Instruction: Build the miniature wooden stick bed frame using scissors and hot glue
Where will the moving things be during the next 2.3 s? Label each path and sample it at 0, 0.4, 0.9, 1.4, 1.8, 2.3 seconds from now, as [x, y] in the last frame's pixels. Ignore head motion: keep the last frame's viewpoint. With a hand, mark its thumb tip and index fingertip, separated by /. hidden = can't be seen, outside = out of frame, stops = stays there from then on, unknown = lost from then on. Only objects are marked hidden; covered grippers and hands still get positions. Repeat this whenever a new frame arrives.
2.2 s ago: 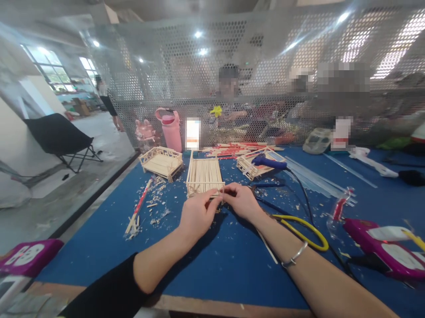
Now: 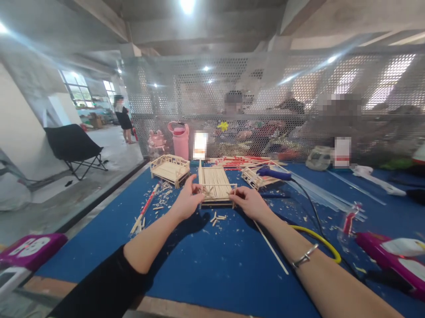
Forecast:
left hand: [203, 197]/[198, 175] [219, 196]/[214, 208] [232, 194]/[237, 197] [225, 200]/[225, 207] [223, 203]/[224, 199] [207, 199]/[213, 173]
right hand: [230, 195]/[232, 199] [229, 195]/[228, 196] [228, 195]/[230, 196] [232, 196]/[233, 200] [227, 195]/[223, 198] [226, 193]/[222, 196]

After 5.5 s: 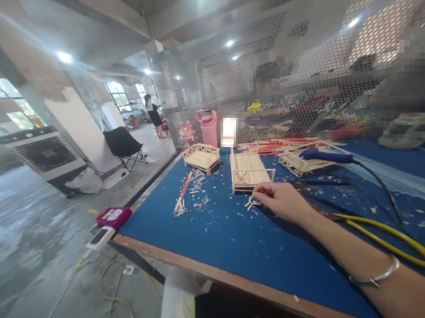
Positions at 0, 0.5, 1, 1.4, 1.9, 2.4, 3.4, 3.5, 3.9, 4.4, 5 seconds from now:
blue hot glue gun: [323, 155] [323, 155] [323, 155] [323, 155] [323, 155] [323, 155] [318, 143] [308, 149] [293, 174] [286, 175] [287, 176]
right hand: [254, 193]/[256, 200] [261, 177]/[255, 180] [259, 176]/[253, 180] [262, 176]/[251, 178] [303, 156]/[295, 158] [321, 145]/[312, 145] [317, 151]/[314, 161] [312, 158]/[309, 169] [300, 185]/[294, 187] [292, 183]/[291, 189] [294, 184]/[288, 181]

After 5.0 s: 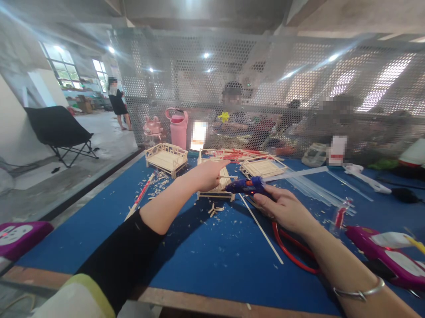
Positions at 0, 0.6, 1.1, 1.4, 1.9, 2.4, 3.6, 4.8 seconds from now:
blue hot glue gun: [249, 186] [247, 186] [279, 154] [268, 160] [271, 165] stops
left hand: [214, 180]/[230, 162] [214, 180]/[230, 162] [216, 180]/[229, 162] [217, 182]/[230, 161] [221, 183]/[232, 158] [192, 187]/[195, 178] [201, 194]/[199, 189] [201, 194]/[199, 188]
right hand: [253, 194]/[248, 191] [252, 195]/[247, 190] [277, 163]/[273, 159] [270, 163]/[266, 156] [223, 180]/[223, 182] [227, 183]/[226, 186] [224, 186]/[225, 189] [222, 186]/[221, 177]

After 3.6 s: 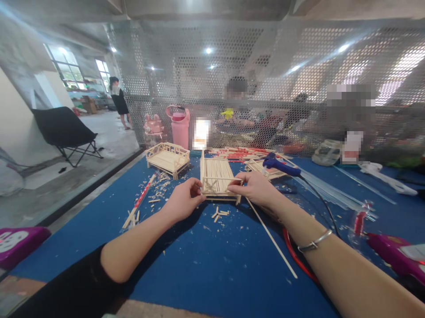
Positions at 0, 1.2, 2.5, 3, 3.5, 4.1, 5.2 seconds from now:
left hand: [204, 197]/[202, 191] [203, 197]/[202, 190] [204, 197]/[205, 190] [198, 198]/[201, 186] [200, 190]/[204, 173] [206, 194]/[210, 171] [226, 190]/[224, 193]
right hand: [229, 188]/[230, 191] [227, 188]/[226, 178] [234, 195]/[230, 175] [232, 193]/[232, 193] [230, 188]/[230, 191] stops

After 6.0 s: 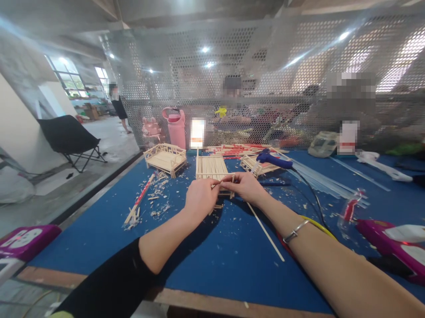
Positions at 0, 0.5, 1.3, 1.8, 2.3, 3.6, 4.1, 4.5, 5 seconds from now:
left hand: [220, 184]/[220, 185] [214, 189]/[214, 190] [216, 188]/[215, 191] [217, 187]/[215, 192] [216, 187]/[214, 190] [214, 188]/[214, 194] [214, 188]/[215, 194] [214, 189]/[214, 195] [213, 188]/[213, 188]

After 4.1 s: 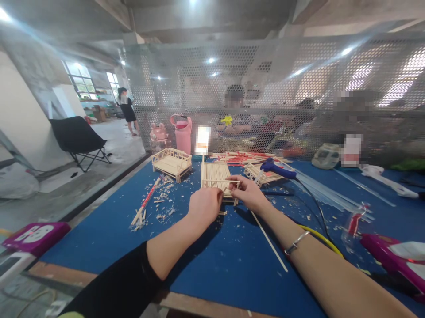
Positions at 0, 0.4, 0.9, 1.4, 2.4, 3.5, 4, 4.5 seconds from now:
left hand: [220, 194]/[220, 200] [220, 195]/[219, 200] [219, 194]/[218, 193] [186, 175]/[186, 181] [188, 181]/[190, 171] [198, 161]/[200, 157] [193, 180]/[190, 162] [214, 193]/[212, 176]
right hand: [232, 193]/[225, 183] [230, 193]/[224, 186] [224, 191]/[225, 194] stops

